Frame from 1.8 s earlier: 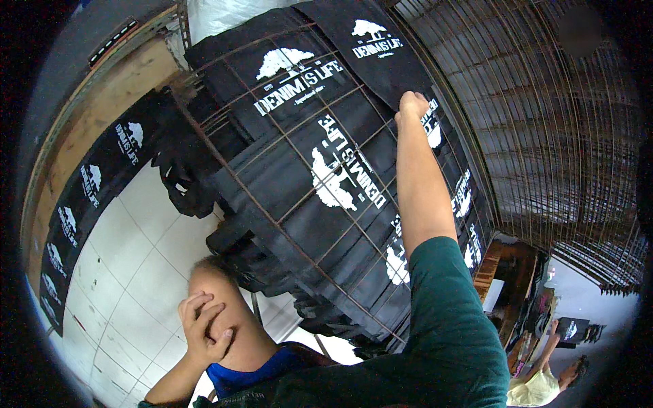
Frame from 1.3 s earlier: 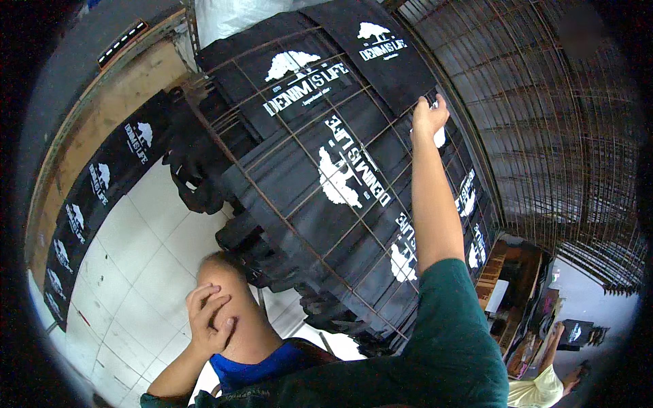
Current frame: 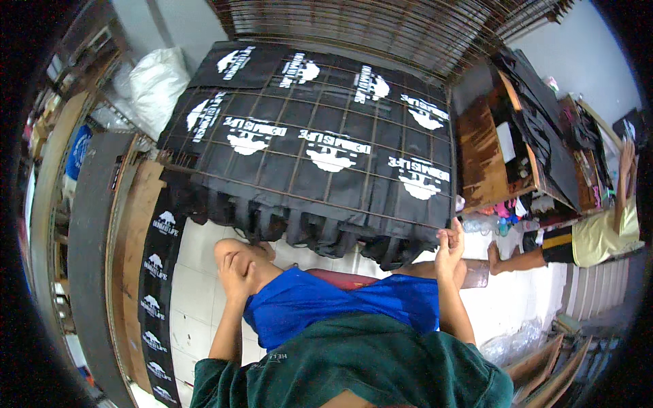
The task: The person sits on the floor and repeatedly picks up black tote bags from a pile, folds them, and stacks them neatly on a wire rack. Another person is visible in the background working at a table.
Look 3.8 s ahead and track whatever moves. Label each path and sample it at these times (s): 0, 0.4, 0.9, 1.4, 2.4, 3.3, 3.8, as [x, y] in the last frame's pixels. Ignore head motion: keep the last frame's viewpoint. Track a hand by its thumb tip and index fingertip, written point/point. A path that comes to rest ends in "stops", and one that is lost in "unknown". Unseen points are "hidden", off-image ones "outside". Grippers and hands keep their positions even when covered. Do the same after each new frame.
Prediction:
black printed tote bag: hidden hidden [584, 143] [574, 131] [225, 59] [210, 119] [202, 119]
left hand: [256, 267]/[245, 255] [345, 291]/[342, 276] [332, 284]/[322, 274] [477, 268]/[478, 238] [152, 49]/[155, 28] [155, 137]/[142, 133] [154, 147]/[136, 150]
right hand: [445, 232]/[456, 218] [534, 198]/[538, 192] [585, 170]/[572, 157] [578, 143]/[577, 142] [302, 115]/[308, 94] [235, 158]/[242, 139] [233, 158]/[242, 140]

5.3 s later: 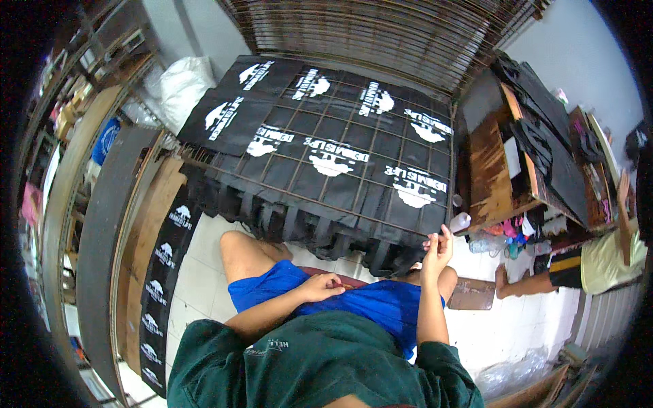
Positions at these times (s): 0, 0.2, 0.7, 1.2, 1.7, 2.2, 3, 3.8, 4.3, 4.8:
black printed tote bag: hidden hidden hidden [561, 135] [555, 111] [450, 178] [343, 38] [297, 64] [305, 78] [307, 87]
left hand: [343, 291]/[338, 283] [343, 294]/[337, 286] [338, 292]/[331, 285] [339, 294]/[331, 286] [408, 274]/[415, 267] [346, 161]/[408, 165] unknown
right hand: [435, 234]/[442, 225] [456, 240]/[464, 232] [579, 213]/[574, 209] [580, 166]/[571, 161] [588, 112]/[596, 105] [523, 97]/[476, 42] [364, 219]/[296, 236] [385, 47]/[381, 50] [388, 91]/[389, 91] [387, 104]/[402, 104]

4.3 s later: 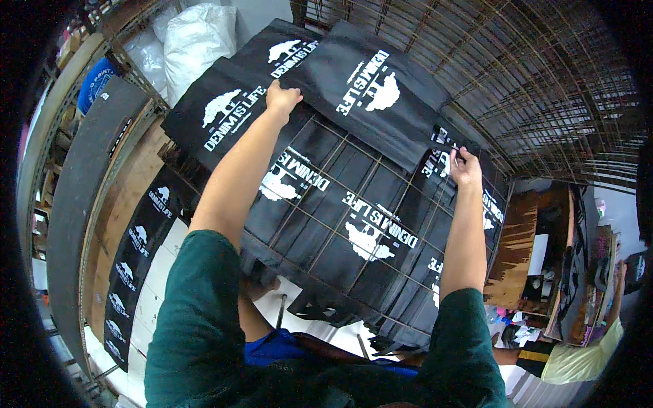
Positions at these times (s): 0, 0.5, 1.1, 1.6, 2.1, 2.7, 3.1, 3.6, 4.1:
black printed tote bag: hidden hidden hidden hidden [596, 291] [592, 317] [542, 401] [576, 369] outside
left hand: [296, 91]/[281, 82] [290, 96]/[275, 82] [310, 304]/[299, 282] [332, 358]/[324, 352] [324, 346]/[319, 343] [411, 362]/[412, 349] [428, 291]/[448, 265] unknown
right hand: [462, 148]/[462, 147] [450, 159]/[463, 161] [489, 268]/[501, 263] [549, 328]/[553, 324] [582, 325]/[579, 305] [600, 320]/[622, 282] unknown

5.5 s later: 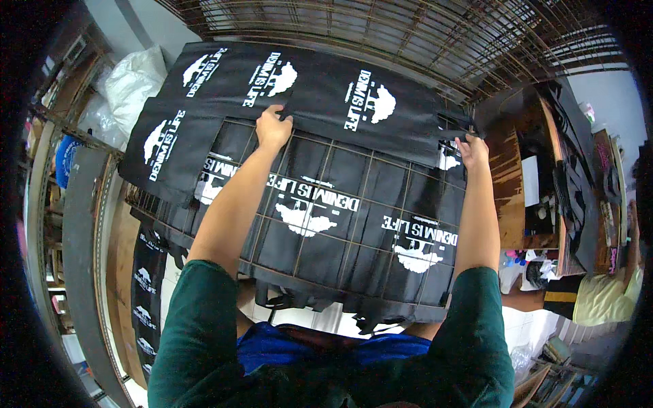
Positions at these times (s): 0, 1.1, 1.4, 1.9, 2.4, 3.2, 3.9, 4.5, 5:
black printed tote bag: hidden hidden hidden [577, 175] [599, 239] [173, 175] [213, 189] [212, 187] [207, 187]
left hand: [290, 118]/[280, 109] [324, 354]/[320, 343] [318, 344]/[312, 339] [327, 345]/[317, 339] [420, 339]/[455, 355] [139, 240]/[131, 217] [165, 210]/[157, 201] [164, 210]/[156, 202] [158, 236]/[137, 229]
right hand: [466, 136]/[470, 133] [535, 282]/[546, 275] [595, 284]/[588, 266] [590, 204]/[587, 196] unknown

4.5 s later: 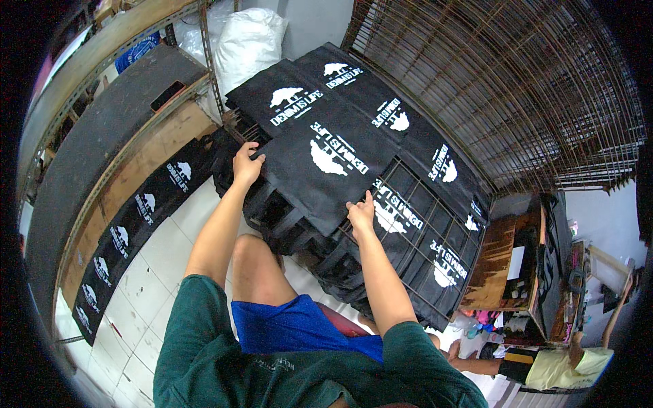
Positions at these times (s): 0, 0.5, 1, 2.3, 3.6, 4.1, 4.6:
left hand: [264, 156]/[257, 145] [265, 171]/[247, 152] [346, 346]/[338, 338] [341, 339]/[325, 330] [339, 337]/[325, 330] [338, 336]/[325, 330] [350, 350]/[335, 342]
right hand: [348, 204]/[368, 193] [371, 221]/[384, 210] [355, 337]/[357, 333] [346, 328]/[347, 320] stops

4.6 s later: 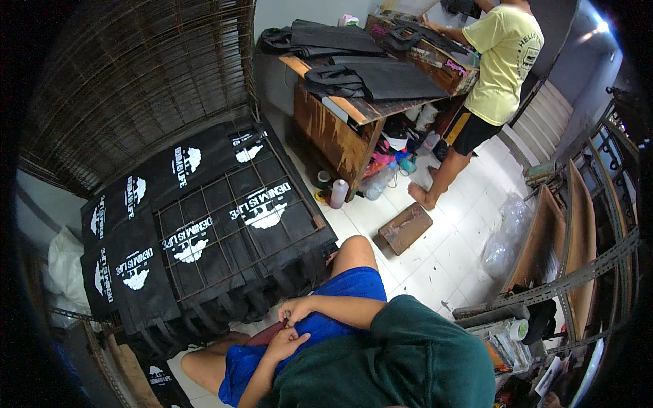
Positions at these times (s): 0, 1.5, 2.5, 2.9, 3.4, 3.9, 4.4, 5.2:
roll of clear tape: [517, 329] [517, 329] [517, 329] [517, 326] [517, 292] [406, 102] [366, 106] [432, 76]
left hand: [307, 337]/[295, 344] [296, 332]/[293, 335] [287, 333]/[280, 340] [288, 337]/[282, 343] [297, 335]/[292, 345] [302, 335]/[297, 344] [303, 334]/[300, 343] [307, 335]/[301, 345]
right hand: [290, 329]/[283, 321] [286, 331]/[280, 321] [480, 296]/[488, 295] [504, 326]/[513, 328] [508, 296]/[509, 299] [411, 126]/[415, 124] [380, 124]/[381, 119] [434, 85]/[433, 74]

